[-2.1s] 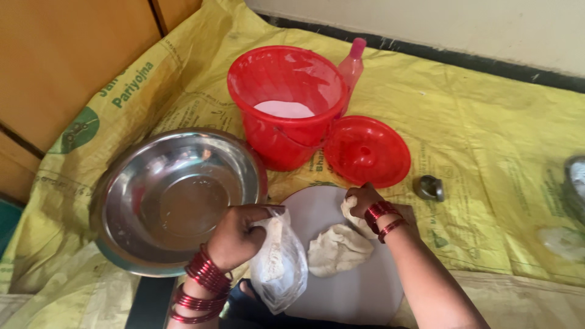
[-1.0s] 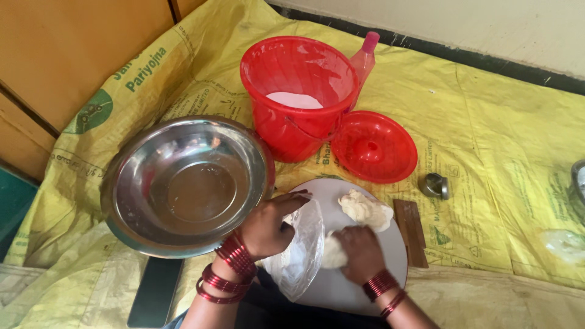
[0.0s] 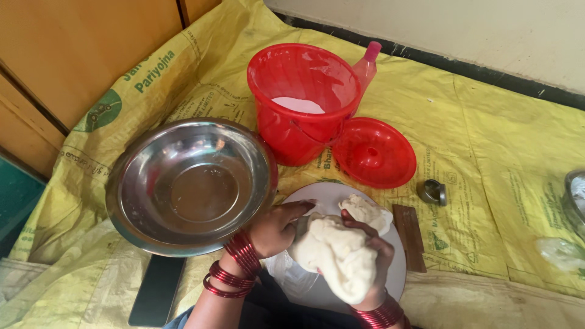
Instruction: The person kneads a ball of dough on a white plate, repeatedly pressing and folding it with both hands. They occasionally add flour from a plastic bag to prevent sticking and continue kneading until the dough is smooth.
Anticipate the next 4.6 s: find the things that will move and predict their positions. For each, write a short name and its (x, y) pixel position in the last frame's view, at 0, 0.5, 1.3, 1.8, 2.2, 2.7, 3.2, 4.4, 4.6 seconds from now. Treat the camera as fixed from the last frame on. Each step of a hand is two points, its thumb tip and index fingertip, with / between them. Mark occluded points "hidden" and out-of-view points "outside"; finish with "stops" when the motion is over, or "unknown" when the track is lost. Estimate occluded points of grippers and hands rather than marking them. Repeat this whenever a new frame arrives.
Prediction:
clear plastic bag: (291, 272) (292, 213) (297, 262) (273, 234) (282, 235) (328, 242) (313, 244) (302, 257) (307, 254)
large lump of dough: (336, 254) (314, 251) hidden hidden hidden (313, 250) (311, 254) hidden hidden
left hand: (291, 223)/(312, 206) (307, 238)/(328, 224) (310, 231)/(331, 225) (306, 219)/(321, 223) (316, 234)/(331, 240) (307, 213)/(320, 213) (297, 230)/(307, 198) (311, 239)/(306, 232) (303, 241)/(303, 216)
right hand: (322, 248)/(330, 235) (314, 258)/(325, 230) (304, 221)/(304, 226) (295, 227)/(284, 232) (303, 228)/(299, 223) (336, 271)/(351, 200) (327, 222)/(325, 224) (312, 246)/(311, 222) (317, 238)/(311, 229)

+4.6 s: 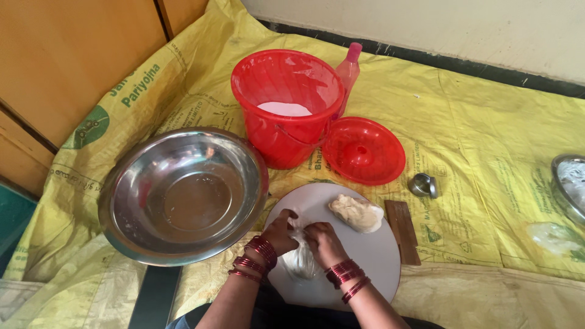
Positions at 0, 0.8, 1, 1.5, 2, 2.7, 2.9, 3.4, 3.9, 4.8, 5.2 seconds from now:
clear plastic bag: (300, 256) (292, 255) (290, 247) (238, 259) (231, 265) (241, 263) (251, 254) stops
smaller ball of dough: (356, 213) (356, 213) (356, 213) (365, 213) (349, 220) (345, 239) (333, 238) (326, 224) (324, 220) (339, 253) (333, 260)
left hand: (296, 243)/(294, 218) (299, 238)/(284, 212) (299, 236)/(291, 211) (280, 242)/(276, 227) (269, 252)/(262, 245) (278, 238)/(271, 236) (304, 247)/(300, 242) (298, 296)/(297, 282) (296, 280)/(293, 270) (322, 258)/(318, 249) (319, 286)/(321, 246)
right hand: (309, 239)/(303, 230) (301, 247)/(311, 234) (297, 242)/(306, 232) (324, 217)/(326, 195) (346, 237)/(332, 231) (331, 264)/(362, 217) (324, 262)/(341, 213) (323, 219)/(330, 209) (323, 220)/(335, 209) (335, 247)/(341, 228) (332, 282)/(326, 244)

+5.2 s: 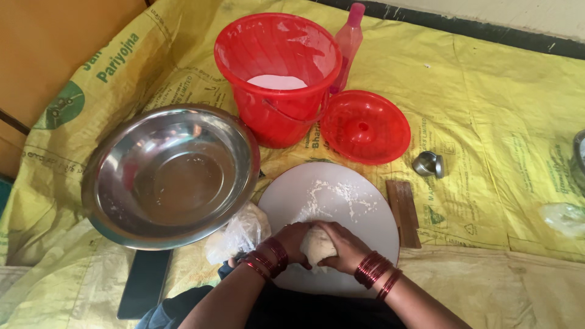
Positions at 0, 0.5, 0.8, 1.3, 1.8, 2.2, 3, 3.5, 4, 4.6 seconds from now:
smaller ball of dough: (318, 245) (317, 225) (318, 217) (324, 227) (329, 237) (329, 211) (329, 219) (333, 243) (328, 238) (327, 214)
left hand: (308, 268)/(312, 227) (304, 221)/(305, 208) (303, 211)/(301, 205) (316, 241)/(314, 203) (319, 249)/(328, 219) (316, 208)/(318, 194) (317, 232)/(319, 202) (322, 257)/(318, 230) (311, 244)/(318, 217) (316, 211)/(310, 202)
right hand: (320, 265)/(316, 226) (322, 222)/(320, 205) (320, 203)/(328, 199) (327, 229)/(333, 205) (325, 256)/(339, 219) (331, 217)/(338, 202) (337, 233)/(340, 206) (330, 269)/(337, 223) (330, 255)/(326, 221) (330, 211)/(338, 199)

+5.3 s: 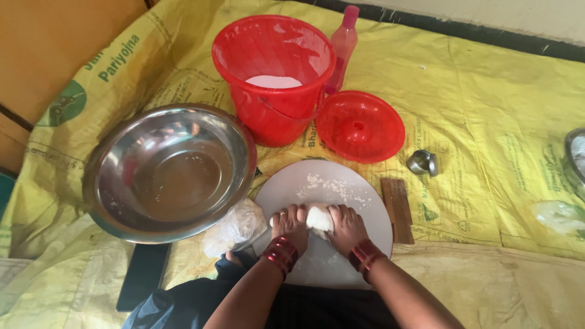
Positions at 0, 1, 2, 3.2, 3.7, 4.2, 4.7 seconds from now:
smaller ball of dough: (319, 220) (319, 241) (322, 202) (311, 236) (294, 245) (290, 239) (288, 206)
left hand: (305, 229)/(301, 205) (309, 254)/(313, 220) (317, 205)/(303, 196) (306, 207)/(291, 191) (249, 198)/(241, 189) (244, 189)/(237, 179) (246, 185)/(238, 174)
right hand: (326, 231)/(331, 207) (321, 258)/(322, 222) (326, 198)/(336, 192) (310, 247)/(330, 201) (284, 252)/(273, 227) (272, 245)/(278, 222) (277, 200)/(287, 184)

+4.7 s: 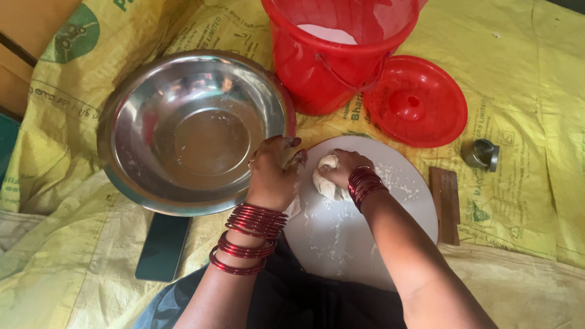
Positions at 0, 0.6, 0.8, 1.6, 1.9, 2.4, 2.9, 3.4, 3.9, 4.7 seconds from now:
smaller ball of dough: (331, 178) (337, 213) (342, 218) (362, 238) (340, 230) (331, 192) (334, 204) (366, 221) (363, 222) (355, 204)
left hand: (304, 155)/(295, 140) (298, 155)/(291, 143) (300, 153)/(293, 142) (297, 161)/(291, 151) (306, 158)/(301, 149) (302, 160)/(296, 148) (298, 161)/(293, 149) (299, 163)/(292, 148) (301, 160)/(294, 149) (307, 168)/(301, 157)
right hand: (321, 171)/(332, 154) (336, 243)/(327, 223) (345, 250)/(336, 237) (361, 269)/(343, 266) (327, 263)/(318, 241) (306, 182)/(315, 178) (312, 217)/(314, 198) (381, 262)/(377, 252) (353, 239)/(377, 184) (349, 183)/(360, 174)

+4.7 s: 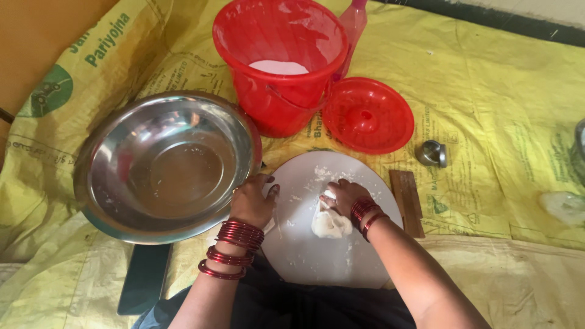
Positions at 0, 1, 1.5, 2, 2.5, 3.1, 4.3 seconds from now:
smaller ball of dough: (331, 218) (325, 214) (316, 187) (317, 216) (319, 225) (323, 237) (308, 191)
left hand: (276, 188)/(270, 179) (280, 191)/(275, 182) (281, 193)/(275, 183) (284, 199)/(278, 189) (285, 201)/(278, 190) (279, 201)/(272, 188) (281, 195)/(274, 183)
right hand: (322, 198)/(331, 188) (316, 215)/(322, 200) (308, 165)/(320, 170) (312, 235)/(321, 208) (311, 209)/(315, 188) (323, 257)/(312, 225) (287, 197)/(297, 178)

